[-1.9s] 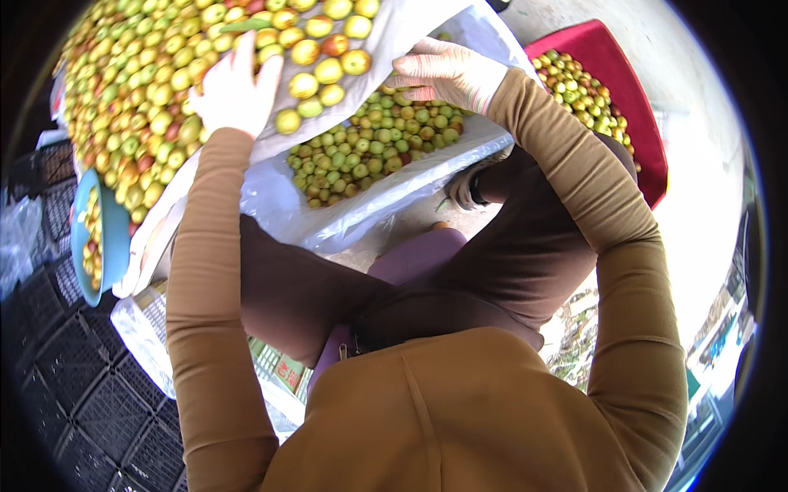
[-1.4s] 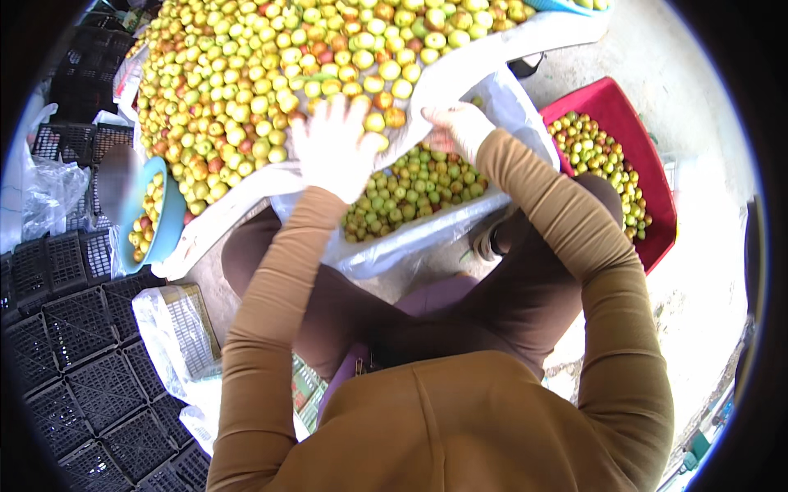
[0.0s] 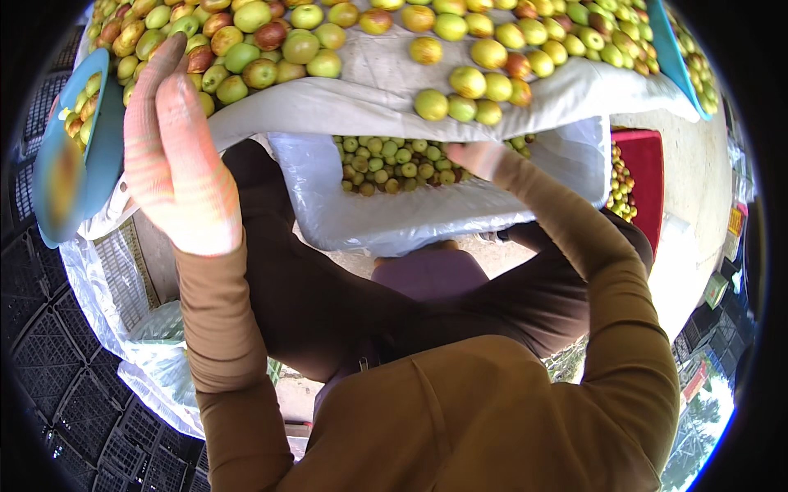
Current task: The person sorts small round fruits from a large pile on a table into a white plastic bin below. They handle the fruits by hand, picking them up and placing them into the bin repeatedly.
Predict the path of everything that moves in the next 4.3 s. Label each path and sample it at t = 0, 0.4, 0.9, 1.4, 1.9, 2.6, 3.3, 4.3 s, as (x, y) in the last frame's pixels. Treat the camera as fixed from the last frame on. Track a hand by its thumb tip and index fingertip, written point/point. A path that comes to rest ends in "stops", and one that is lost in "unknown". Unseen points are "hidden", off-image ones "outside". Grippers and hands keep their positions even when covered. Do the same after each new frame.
green leaf: outside outside outside outside outside (147, 265) hidden hidden
left hand: (172, 81)/(172, 44) (306, 24)/outside (333, 39)/(321, 6) (473, 146)/(497, 91) outside (138, 280)/(133, 267) (448, 5)/outside outside
right hand: (445, 141)/(441, 126) (641, 175)/(605, 191) (634, 202)/(634, 189) (537, 106)/(504, 93) (508, 85)/(489, 86) (504, 81)/(485, 86) (508, 87)/(487, 88) (498, 82)/(479, 82)

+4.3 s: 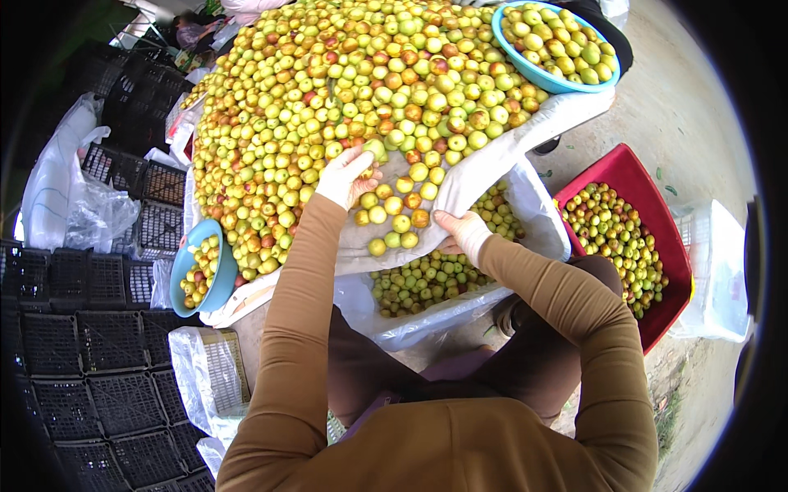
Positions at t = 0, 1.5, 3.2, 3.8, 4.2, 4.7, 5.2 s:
left hand: (364, 155)/(371, 149) (359, 205)/(363, 191) (364, 166)/(352, 151) (369, 164)/(358, 160) (335, 144)/(328, 134) (323, 150)/(324, 136) (350, 134)/(339, 137)

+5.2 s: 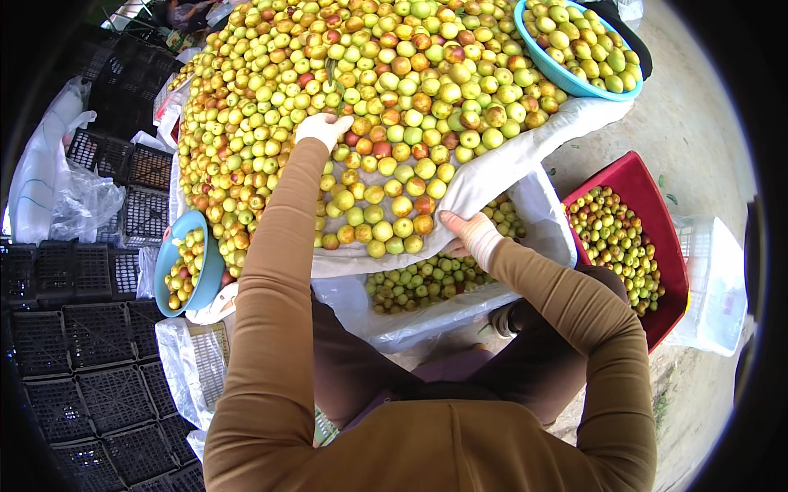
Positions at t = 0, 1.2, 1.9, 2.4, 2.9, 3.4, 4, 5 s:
narrow dark withered leaf: (331, 70) (331, 70) (331, 70) (336, 85) (341, 102) (346, 119) (357, 158) (357, 158)
pair of yellow-orange fruits: hidden hidden hidden hidden hidden (314, 140) (279, 191) hidden
left hand: (349, 119)/(337, 121) (367, 131)/(354, 129) (342, 116)/(349, 96) (355, 78)/(341, 80) (347, 89)/(345, 86) (307, 137)/(320, 118) (266, 170)/(282, 154) (329, 196)/(323, 184)

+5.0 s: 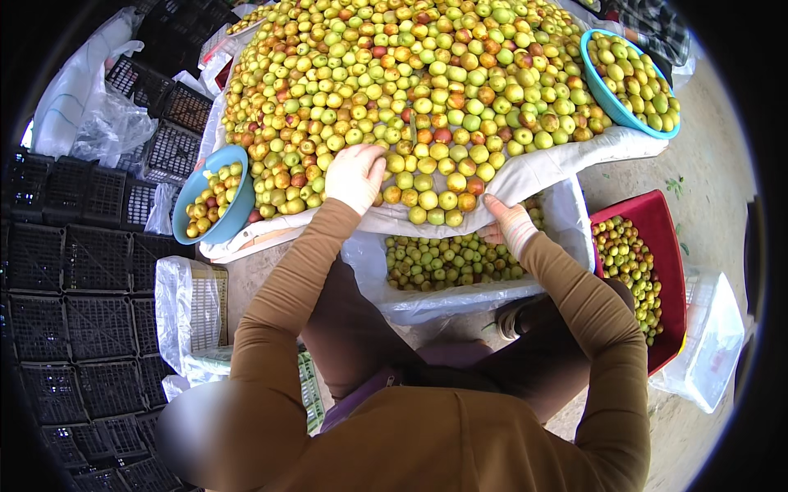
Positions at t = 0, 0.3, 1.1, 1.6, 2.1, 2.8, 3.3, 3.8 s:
narrow dark withered leaf: (412, 130) (412, 130) (412, 130) (412, 130) (412, 130) (412, 130) (414, 123) (253, 262)
left hand: (377, 158)/(374, 147) (342, 130)/(344, 117) (345, 102)/(340, 100) (337, 112)/(333, 111) (333, 97)/(346, 103) (345, 118)/(342, 120) (420, 140)/(400, 136) (246, 276)/(241, 274)

